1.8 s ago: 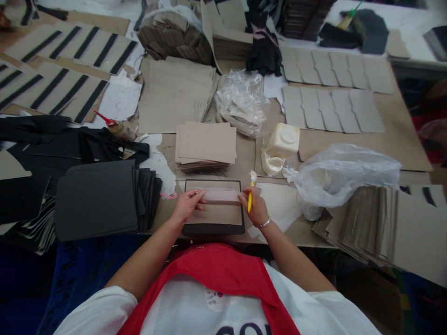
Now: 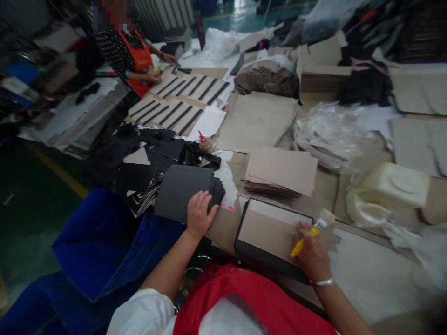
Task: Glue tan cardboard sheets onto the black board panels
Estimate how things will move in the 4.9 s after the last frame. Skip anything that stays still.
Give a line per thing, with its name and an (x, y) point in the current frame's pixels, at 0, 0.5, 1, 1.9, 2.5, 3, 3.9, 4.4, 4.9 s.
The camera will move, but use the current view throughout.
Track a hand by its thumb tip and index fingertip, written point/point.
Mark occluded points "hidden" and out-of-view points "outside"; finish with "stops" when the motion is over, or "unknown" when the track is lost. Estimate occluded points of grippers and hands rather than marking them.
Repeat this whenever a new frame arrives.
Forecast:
yellow-handled glue brush: (309, 236) (253, 223) (326, 244) (444, 256) (404, 245) (443, 252) (288, 150) (337, 172) (406, 192)
black board panel: (183, 191) (194, 198) (207, 207) (270, 240) stops
right hand: (294, 237)/(291, 230) (247, 228)/(242, 220) (311, 241)/(312, 232) (435, 243)/(414, 238) (391, 242)/(383, 236) (426, 236)/(418, 240) (281, 147)/(280, 153) (335, 168)/(329, 175) (396, 185)/(386, 174)

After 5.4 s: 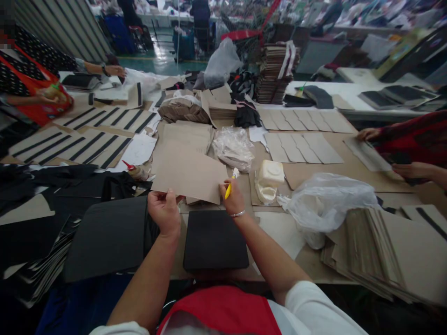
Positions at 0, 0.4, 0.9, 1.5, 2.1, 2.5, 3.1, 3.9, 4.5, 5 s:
yellow-handled glue brush: (230, 185) (255, 216) (250, 235) (247, 236) (246, 235) (246, 233) (245, 233) (226, 225) (214, 214) (250, 221)
tan cardboard sheet: (190, 175) (215, 203) (214, 233) stops
left hand: (171, 189)/(166, 192) (181, 224)/(180, 223) (186, 254)/(185, 261) (188, 254)/(185, 263) (189, 253)/(185, 261) (186, 253)/(184, 260) (187, 255)/(182, 262) (210, 237)/(211, 226) (211, 246)/(216, 238) (212, 245)/(217, 239)
right hand: (221, 186)/(224, 183) (243, 212)/(247, 208) (241, 236)/(243, 234) (240, 235)/(242, 232) (239, 236)/(242, 232) (238, 236)/(241, 231) (238, 235)/(241, 232) (223, 230)/(218, 226) (208, 210)/(209, 212) (244, 216)/(245, 218)

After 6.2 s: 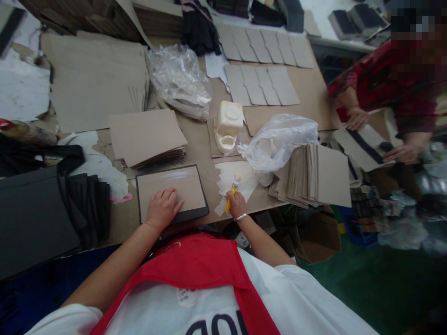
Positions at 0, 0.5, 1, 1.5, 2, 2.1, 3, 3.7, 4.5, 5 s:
yellow-handled glue brush: (232, 194) (230, 195) (231, 200) (214, 180) (179, 181) (174, 177) (192, 183) (189, 174) (192, 167) (197, 163)
white fabric strip: hidden hidden hidden (195, 186) (161, 197) (164, 203) (166, 197) (170, 185) (165, 185) (164, 175)
left hand: (181, 201)/(177, 197) (181, 201)/(179, 194) (186, 201)/(187, 190) (196, 195)/(191, 199) (149, 208)/(149, 211) (151, 213)/(152, 215) (152, 202)/(149, 208) (159, 190)/(163, 175) (143, 186)/(148, 189) (141, 178)/(137, 172)
right hand: (228, 196)/(227, 193) (225, 195)/(224, 193) (224, 196)/(223, 195) (199, 187)/(207, 179) (173, 182)/(172, 177) (166, 173)/(165, 173) (179, 190)/(183, 185) (179, 183)/(181, 181) (183, 178)/(188, 173) (186, 167)/(191, 162)

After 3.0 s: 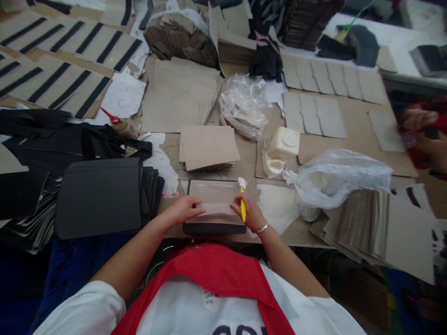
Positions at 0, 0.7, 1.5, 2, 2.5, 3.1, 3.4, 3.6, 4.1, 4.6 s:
yellow-handled glue brush: (243, 202) (248, 195) (250, 188) (246, 182) (246, 181) (236, 194) (244, 196) (227, 196) (165, 195) (160, 191)
white fabric strip: (217, 209) (226, 199) (220, 199) (215, 186) stops
black board panel: (99, 197) (99, 197) (99, 197) (99, 197) (99, 197) (99, 197) (99, 197) (116, 192) (118, 193) (114, 199)
left hand: (205, 210)/(200, 215) (213, 201)/(217, 187) (203, 194)/(202, 197) (195, 184)/(192, 178) (196, 183)/(192, 176) (214, 210)/(213, 191) (164, 207)/(162, 203) (92, 198)/(72, 197) (79, 202)/(56, 200) (62, 209)/(60, 214)
right hand: (230, 205)/(233, 202) (237, 201)/(238, 200) (239, 196)/(243, 192) (235, 184)/(240, 180) (235, 184)/(239, 179) (230, 200)/(226, 195) (236, 200)/(233, 195) (217, 201)/(216, 195) (157, 206)/(151, 197) (152, 200)/(155, 196)

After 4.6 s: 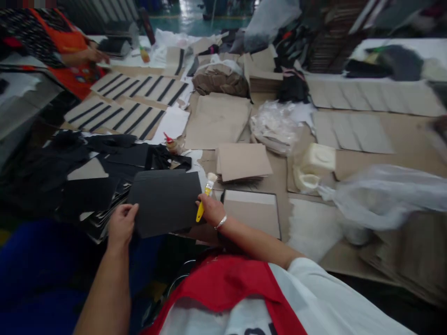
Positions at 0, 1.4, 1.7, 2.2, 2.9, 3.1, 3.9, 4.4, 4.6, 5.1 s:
yellow-handled glue brush: (205, 198) (264, 151) (238, 154) (259, 142) (315, 164) (290, 167) (302, 218) (287, 216) stops
black board panel: (166, 202) (250, 240) stops
tan cardboard sheet: (244, 161) (244, 161) (244, 161) (244, 161) (244, 159) (244, 146) (258, 214) (250, 213) stops
left hand: (141, 205)/(137, 208) (245, 176)/(246, 175) (246, 176)/(245, 174) (245, 175)/(246, 173) (244, 171)/(244, 172) (233, 164)/(233, 161) (231, 214)/(229, 219) (227, 212)/(224, 219) stops
right hand: (198, 204)/(200, 202) (259, 145)/(258, 149) (235, 151)/(236, 155) (255, 138)/(255, 143) (313, 157)/(307, 153) (282, 166)/(279, 165) (290, 219)/(292, 217) (277, 215)/(279, 214) stops

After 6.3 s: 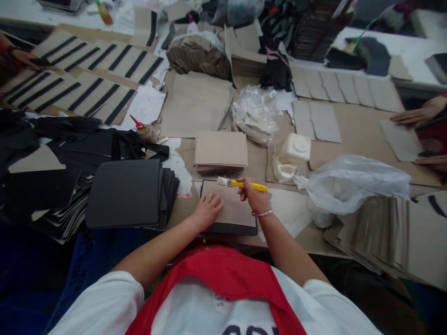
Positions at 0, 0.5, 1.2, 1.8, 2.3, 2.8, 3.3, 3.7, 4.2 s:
yellow-handled glue brush: (242, 185) (267, 194) (293, 250) (299, 219) (267, 192) (259, 189) (249, 189) (251, 196) (267, 205)
white fabric strip: hidden hidden hidden (279, 222) (233, 189) (229, 186) stops
left hand: (218, 212)/(223, 205) (220, 214)/(223, 205) (227, 219)/(224, 208) (274, 239)/(268, 222) (212, 189)/(208, 195) (209, 186)/(206, 192) (232, 204)/(233, 188) (211, 212)/(206, 192) (165, 210)/(158, 211)
right hand: (244, 178)/(237, 181) (263, 189)/(263, 191) (286, 253)/(282, 248) (281, 221)/(289, 214) (255, 192)/(261, 187) (249, 191)/(253, 185) (243, 197)/(240, 190) (246, 205)/(240, 199) (259, 208)/(254, 200)

